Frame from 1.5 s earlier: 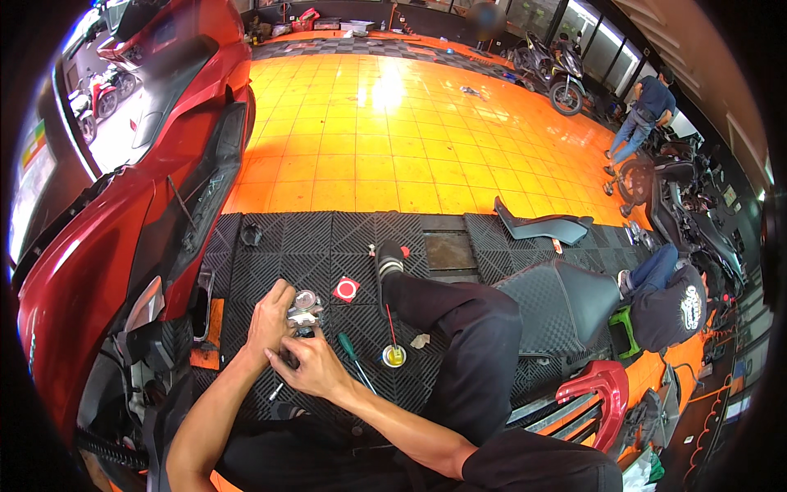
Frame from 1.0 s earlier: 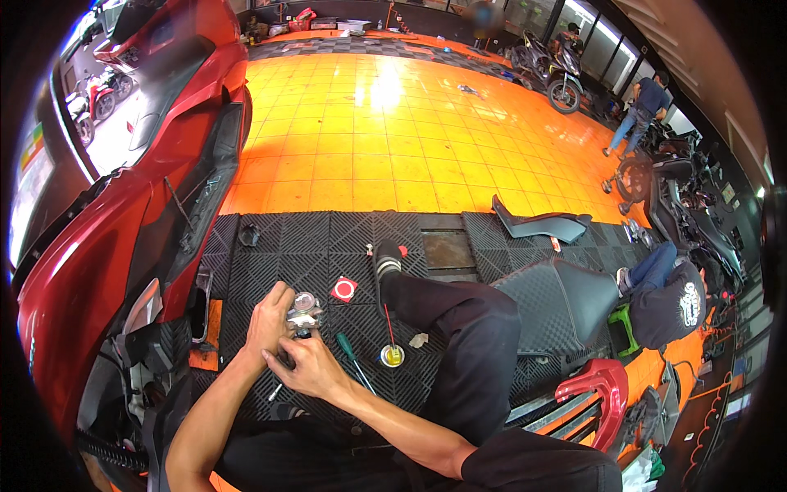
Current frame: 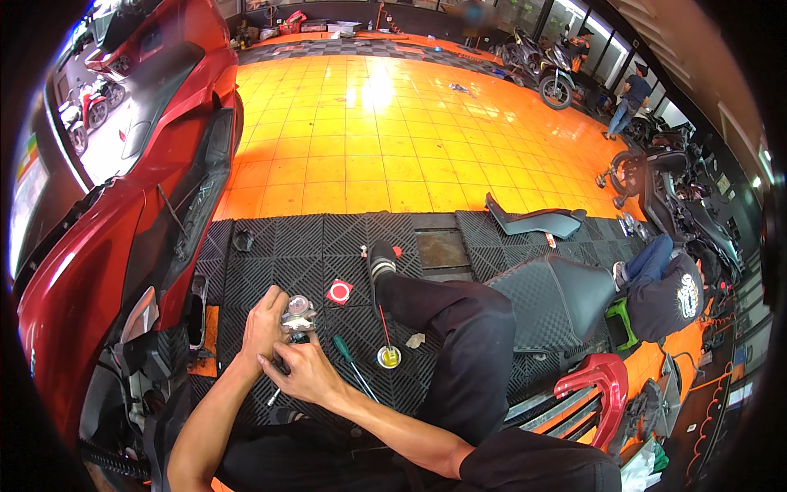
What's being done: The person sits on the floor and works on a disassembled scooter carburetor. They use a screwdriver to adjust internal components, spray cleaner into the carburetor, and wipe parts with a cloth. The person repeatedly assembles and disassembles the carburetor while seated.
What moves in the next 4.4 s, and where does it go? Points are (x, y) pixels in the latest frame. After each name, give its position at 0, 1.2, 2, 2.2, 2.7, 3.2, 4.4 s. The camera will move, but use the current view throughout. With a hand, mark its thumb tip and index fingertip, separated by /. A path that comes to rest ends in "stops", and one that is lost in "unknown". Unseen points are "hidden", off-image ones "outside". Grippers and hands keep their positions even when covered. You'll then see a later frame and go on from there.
silver metal carburetor body: (298, 317) (310, 306) stops
left hand: (296, 320)/(284, 308) (304, 318)/(299, 289) (311, 313)/(301, 294) (308, 310)/(297, 297) (307, 313)/(299, 295) stops
right hand: (263, 360)/(283, 365) (281, 337)/(294, 348) (288, 324)/(294, 340) (286, 323)/(294, 341) (283, 329)/(295, 343) (280, 338)/(294, 344) (280, 338)/(295, 344)

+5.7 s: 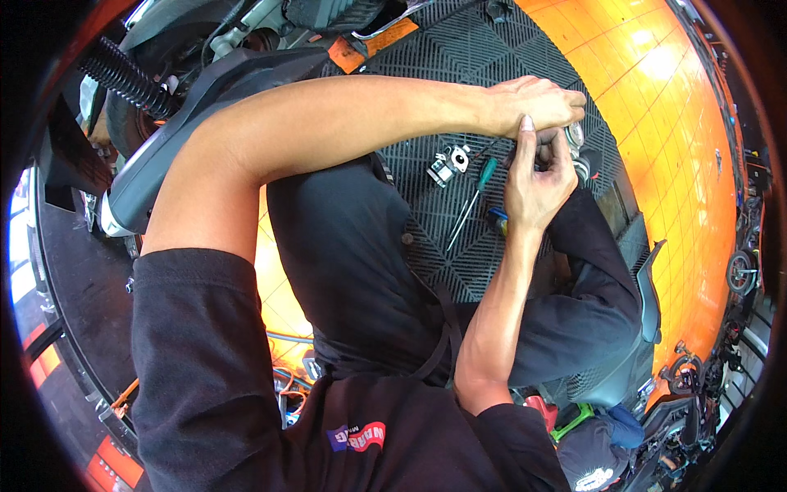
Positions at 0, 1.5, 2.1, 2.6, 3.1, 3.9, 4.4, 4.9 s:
silver metal carburetor body: (569, 138) (563, 77) (577, 99) (534, 84) (521, 93) stops
blue spray can with yellow cap and red straw: (500, 220) (500, 220) (515, 223) (540, 218) (515, 214) (508, 215) stops
left hand: (543, 130)/(561, 115) (596, 68)/(565, 47) (591, 105)/(582, 66) (537, 81)/(528, 59) (523, 91)/(517, 68) (526, 97)/(515, 72) stops
right hand: (525, 122)/(528, 146) (470, 227)/(485, 244) (511, 212)/(538, 217) (566, 201)/(566, 205) (517, 192)/(529, 203) (511, 195)/(527, 196) (509, 198)/(526, 201) (507, 200)/(520, 208)

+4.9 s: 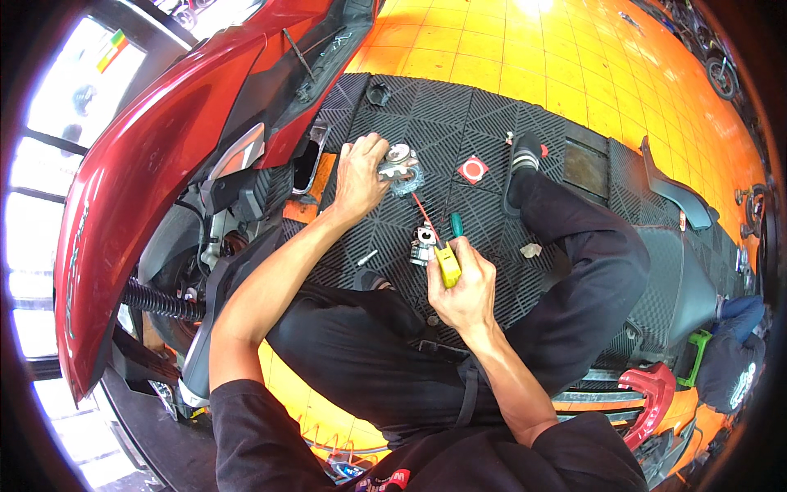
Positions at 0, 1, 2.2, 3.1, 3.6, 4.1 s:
blue spray can with yellow cap and red straw: (448, 267) (450, 269) (450, 269) (481, 260) (449, 259) (482, 256)
left hand: (405, 166)/(384, 159) (405, 166)/(382, 163) (402, 172)/(389, 160) (386, 153)/(387, 156) (404, 168)/(389, 157) (400, 177)/(386, 163)
right hand: (431, 256)/(445, 254) (437, 254)/(449, 255) (434, 257)/(447, 257) (478, 228)/(487, 231) (437, 245)/(449, 244) (479, 226)/(489, 232)

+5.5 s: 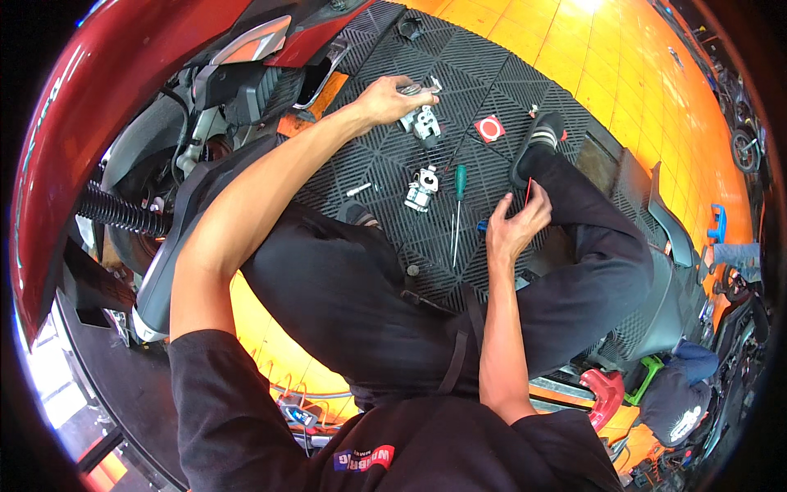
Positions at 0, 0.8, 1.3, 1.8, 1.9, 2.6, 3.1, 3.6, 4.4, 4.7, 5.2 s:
silver metal carburetor body: (421, 113) (421, 118) (425, 111) (427, 107) (432, 108) (435, 106) (438, 104) (440, 104) (436, 106) (442, 95) (417, 101)
thin silver metal tool: (453, 231) (456, 229) (460, 231) (502, 122) (502, 124) (494, 132) (500, 139) (500, 141) (490, 145) (497, 152) (463, 145)
left hand: (437, 103)/(410, 89) (446, 104)/(415, 102) (444, 94)/(427, 104) (449, 88)/(431, 93) (452, 89)/(432, 95) (455, 92)/(430, 95) (463, 92)/(413, 84) (463, 96)/(426, 88) (459, 101)/(417, 95) (455, 101)/(423, 99) (436, 95)/(402, 82)
right hand: (510, 198)/(531, 184) (455, 234)/(459, 235) (454, 229)/(464, 226) (478, 122)/(479, 116) (474, 122)/(475, 117) (465, 125)/(466, 124) (473, 125)/(475, 124) (475, 125)/(475, 131) (463, 127)/(463, 138) (464, 127)/(464, 141) (449, 126)/(449, 136)

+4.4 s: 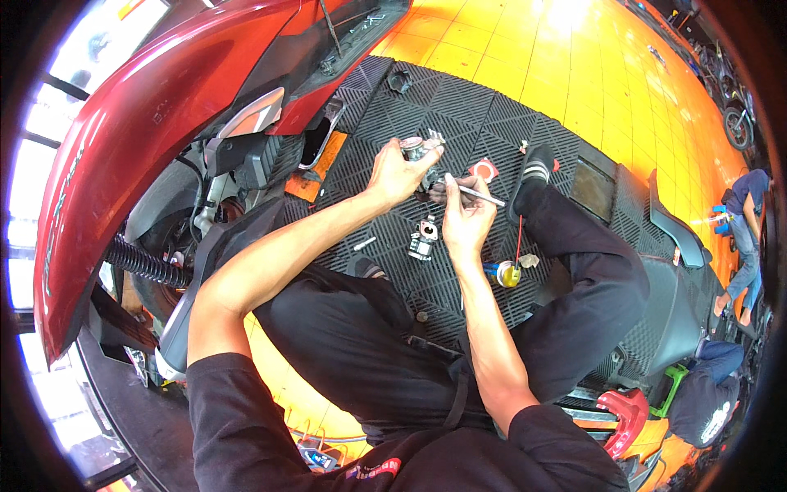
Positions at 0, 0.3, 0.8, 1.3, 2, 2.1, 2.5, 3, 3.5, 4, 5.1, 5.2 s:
silver metal carburetor body: (424, 160) (429, 148) (407, 156) (417, 146) (428, 152) (429, 151) (432, 152) (428, 151) (429, 153) (428, 155) stops
thin silver metal tool: (473, 192) (480, 197) (450, 194) (463, 192) (467, 196) (467, 195) (472, 194) stops
left hand: (443, 153)/(407, 151) (440, 153)/(413, 154) (424, 149)/(393, 139) (429, 154)/(407, 140) (444, 156)/(413, 137) (445, 157)/(414, 138) (446, 161)/(415, 139) (446, 157)/(414, 137) (444, 159)/(413, 140) (444, 156)/(411, 137) (437, 149)/(416, 146) (438, 148)/(417, 146)

